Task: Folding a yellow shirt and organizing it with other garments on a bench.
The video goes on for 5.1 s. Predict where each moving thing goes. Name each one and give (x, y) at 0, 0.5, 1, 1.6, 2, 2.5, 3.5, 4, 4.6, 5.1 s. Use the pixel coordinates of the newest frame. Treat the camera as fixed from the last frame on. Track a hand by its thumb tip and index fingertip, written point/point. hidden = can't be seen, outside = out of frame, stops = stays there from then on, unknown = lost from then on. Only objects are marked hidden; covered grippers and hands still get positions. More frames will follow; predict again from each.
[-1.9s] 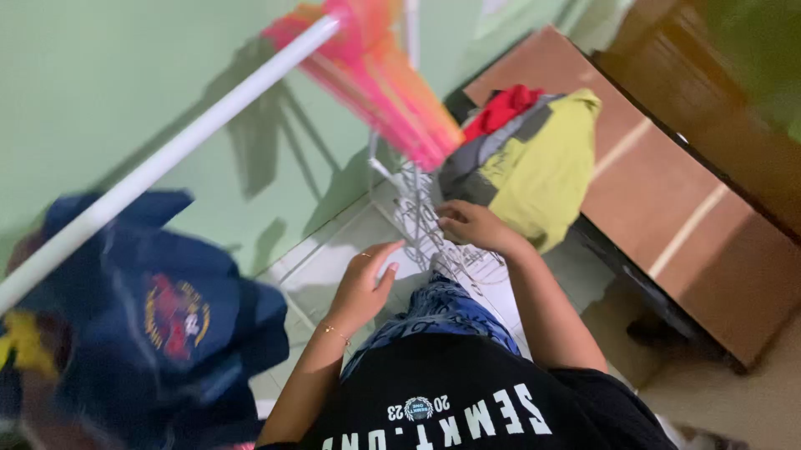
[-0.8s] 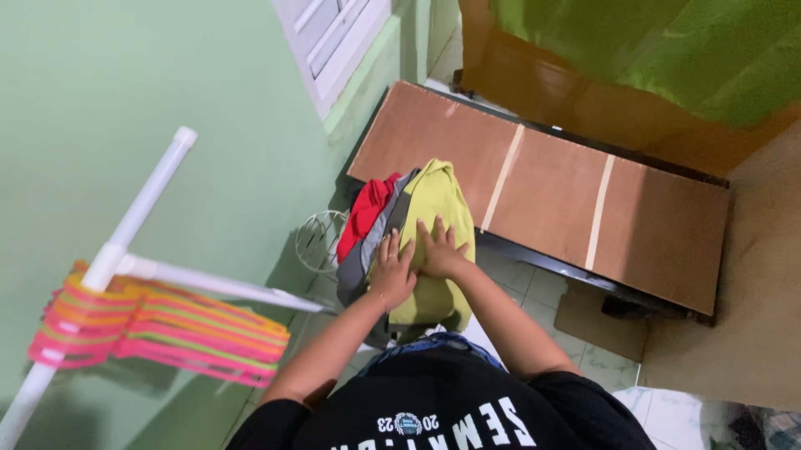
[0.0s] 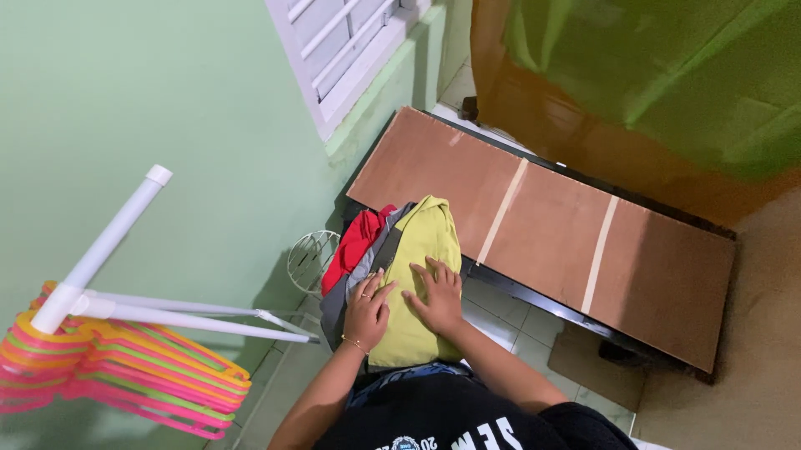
yellow and olive button-up shirt: (417, 280) (414, 279) (416, 278) (420, 277) (410, 286) (388, 300) (408, 343) (394, 355) (391, 428) (396, 444)
left hand: (384, 301)/(395, 280) (382, 302)/(392, 281) (382, 302)/(392, 281) (372, 273)/(375, 268) (356, 258)/(359, 252) (310, 271)/(319, 265) (290, 381)/(292, 367) (298, 345)/(304, 327) (288, 407)/(291, 389) (263, 428)/(268, 414)
right hand: (404, 295)/(413, 265) (410, 290)/(413, 266) (413, 288)/(415, 265) (390, 305)/(379, 291) (393, 306)/(377, 304) (449, 279)/(450, 269) (509, 338)/(500, 324) (502, 351)/(499, 351) (499, 403)/(501, 396) (534, 404)/(522, 396)

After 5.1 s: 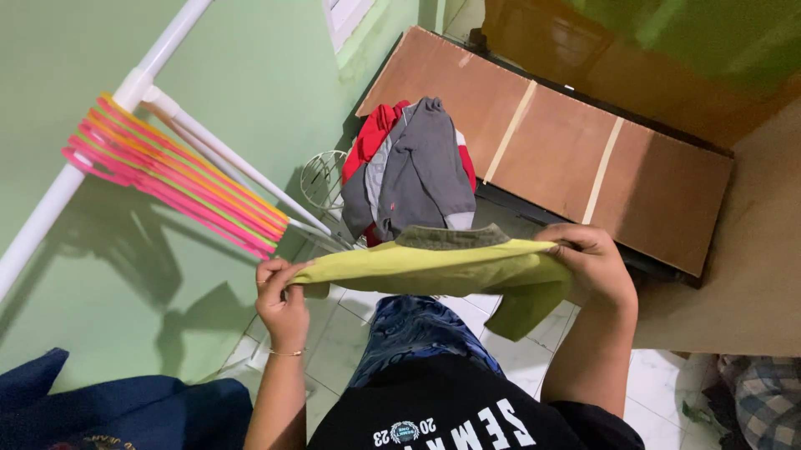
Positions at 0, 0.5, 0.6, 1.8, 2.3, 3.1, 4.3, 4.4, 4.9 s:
yellow and olive button-up shirt: (428, 267) (433, 199) (427, 186) (401, 172) (400, 177) (398, 175) stops
left hand: (298, 282)/(304, 265) (327, 211)/(331, 203) (325, 195)/(325, 181) (376, 176)/(357, 152) (387, 182)/(370, 155) stops
right hand: (548, 250)/(538, 244) (532, 150)/(523, 145) (525, 121)/(518, 115) (402, 146)/(400, 119) (437, 155)/(447, 131) (414, 187)/(419, 157) (398, 122)/(396, 101) (397, 124)/(397, 101) (391, 148)/(377, 127)

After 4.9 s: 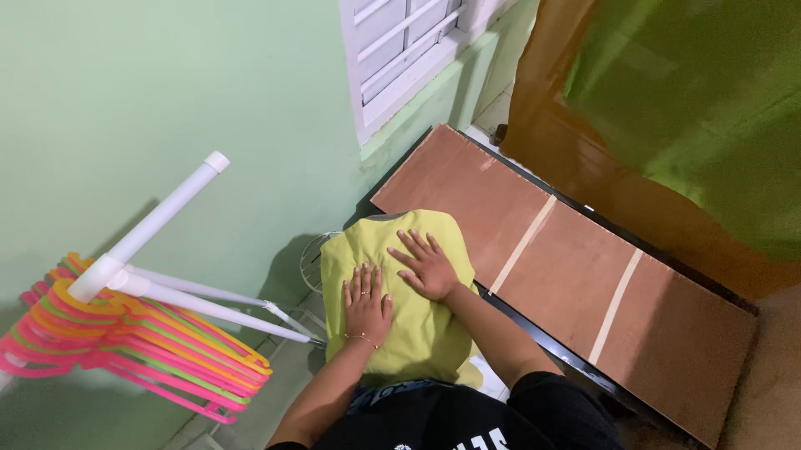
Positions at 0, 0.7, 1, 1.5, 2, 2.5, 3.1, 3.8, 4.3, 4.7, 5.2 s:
right hand: (399, 273)/(388, 247) (421, 284)/(406, 276) (410, 295)/(404, 278) (398, 303)/(394, 272) (415, 275)/(419, 244) (433, 274)/(444, 246) (436, 287)/(447, 262) (445, 289)/(463, 277) (471, 299)/(492, 295) (466, 334)/(458, 337) (462, 324)/(487, 305)

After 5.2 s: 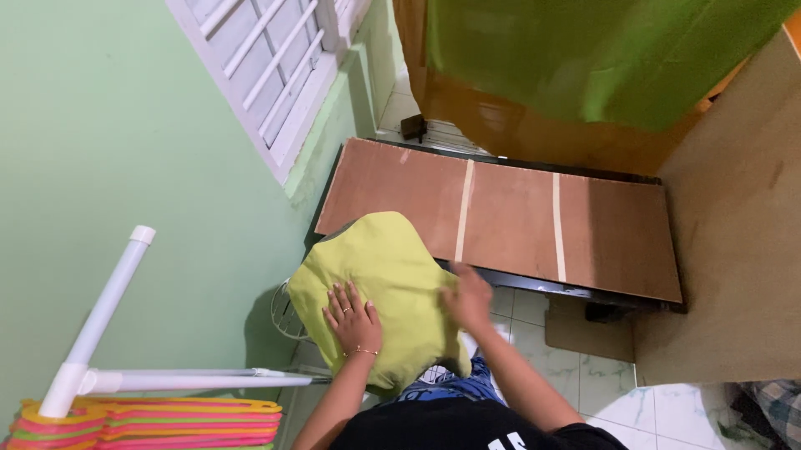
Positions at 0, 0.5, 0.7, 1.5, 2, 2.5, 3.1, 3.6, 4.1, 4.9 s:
yellow and olive button-up shirt: (378, 299) (379, 295) (384, 294) (377, 298) (389, 293) (416, 299) (507, 299) (525, 302) (488, 286) (392, 312)
left hand: (370, 301)/(348, 279) (366, 313)/(347, 288) (350, 312)/(318, 300) (317, 334)/(320, 332) (387, 350)/(391, 337) (364, 292)/(353, 266) (403, 248)/(398, 238) (441, 267)/(449, 260) (379, 304)/(381, 297) (282, 294)/(269, 287)
right hand: (441, 290)/(454, 264) (424, 282)/(430, 257) (404, 296)/(405, 266) (393, 298)/(391, 269) (379, 306)/(372, 291) (441, 280)/(425, 267) (573, 260)/(577, 271) (619, 285)/(595, 263) (611, 249)/(597, 234) (432, 198)/(434, 198)

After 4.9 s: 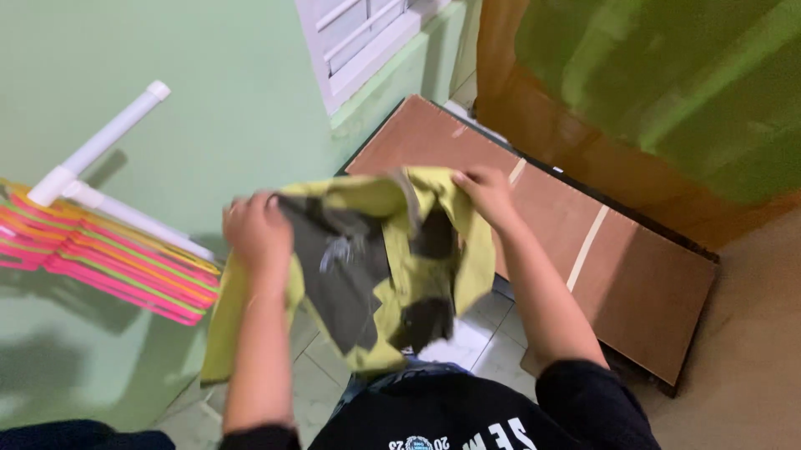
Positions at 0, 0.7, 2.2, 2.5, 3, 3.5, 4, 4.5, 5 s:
yellow and olive button-up shirt: (369, 265) (363, 246) (359, 244) stops
left hand: (274, 204)/(265, 193) (375, 249)/(360, 222) (377, 257)/(371, 222) stops
right hand: (454, 175)/(457, 177) (381, 245)/(374, 219) (379, 226)/(389, 221) (383, 224)/(389, 220) (383, 229)/(389, 229) (383, 224)/(388, 225) (386, 222)/(391, 221) (398, 227)/(406, 229) (398, 260)/(404, 253)

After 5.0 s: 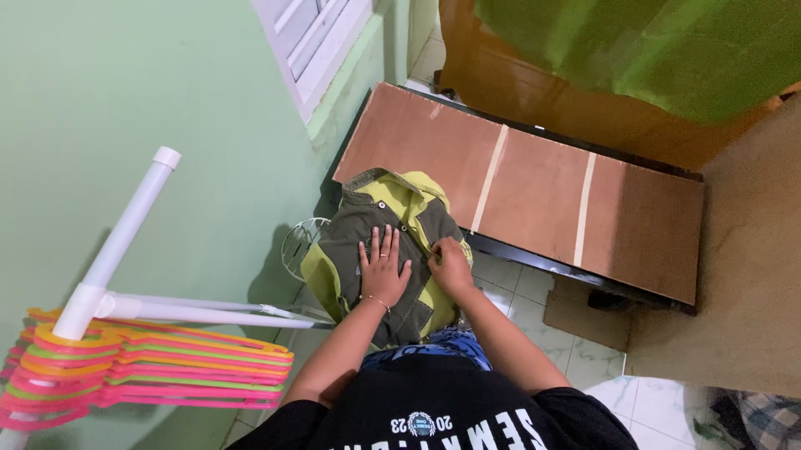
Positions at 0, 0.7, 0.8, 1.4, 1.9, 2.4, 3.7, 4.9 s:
left hand: (408, 262)/(395, 228) (411, 264)/(398, 232) (413, 266)/(398, 236) (432, 288)/(427, 262) (426, 287)/(423, 260) (437, 288)/(416, 258) (442, 307)/(436, 301) (436, 318)/(436, 314)
right hand: (430, 258)/(435, 250) (444, 288)/(452, 281) (448, 291)/(455, 285) (452, 292)/(456, 288) (467, 276)/(469, 273) (454, 297)/(464, 270) (448, 298)/(450, 285) (438, 304)/(437, 303)

